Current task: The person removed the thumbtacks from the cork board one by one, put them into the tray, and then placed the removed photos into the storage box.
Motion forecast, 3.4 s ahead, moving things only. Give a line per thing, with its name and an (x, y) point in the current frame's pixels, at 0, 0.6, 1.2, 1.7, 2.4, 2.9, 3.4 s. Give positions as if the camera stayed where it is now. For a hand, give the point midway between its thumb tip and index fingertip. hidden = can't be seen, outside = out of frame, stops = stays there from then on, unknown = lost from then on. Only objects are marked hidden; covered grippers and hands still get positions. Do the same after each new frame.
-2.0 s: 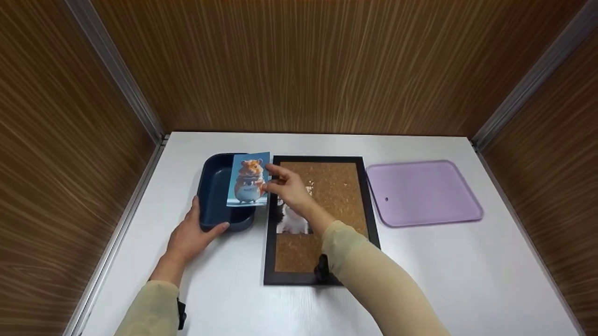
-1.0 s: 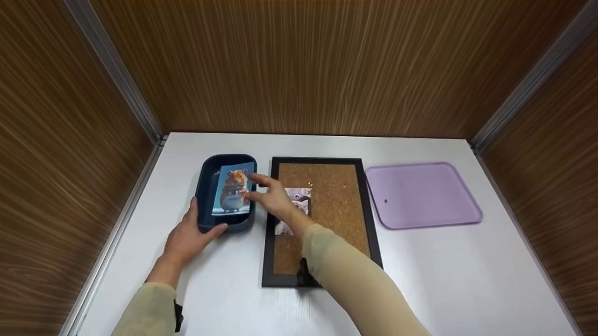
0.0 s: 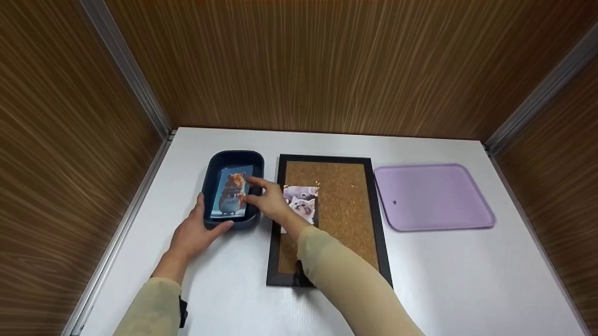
right hand: (251, 185) (250, 187) (250, 187) (253, 184) (264, 179) (278, 174) (295, 170)

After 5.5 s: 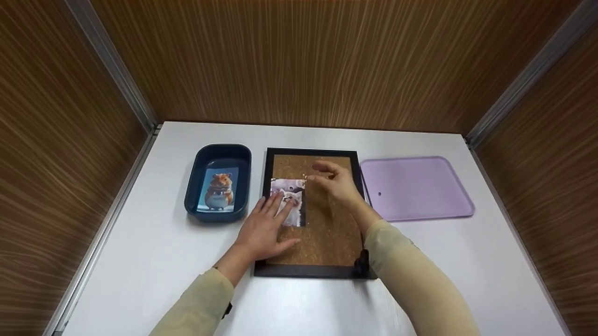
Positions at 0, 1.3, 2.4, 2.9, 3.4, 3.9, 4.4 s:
right hand: (318, 168) (305, 176) (298, 179) (298, 180) (296, 183) stops

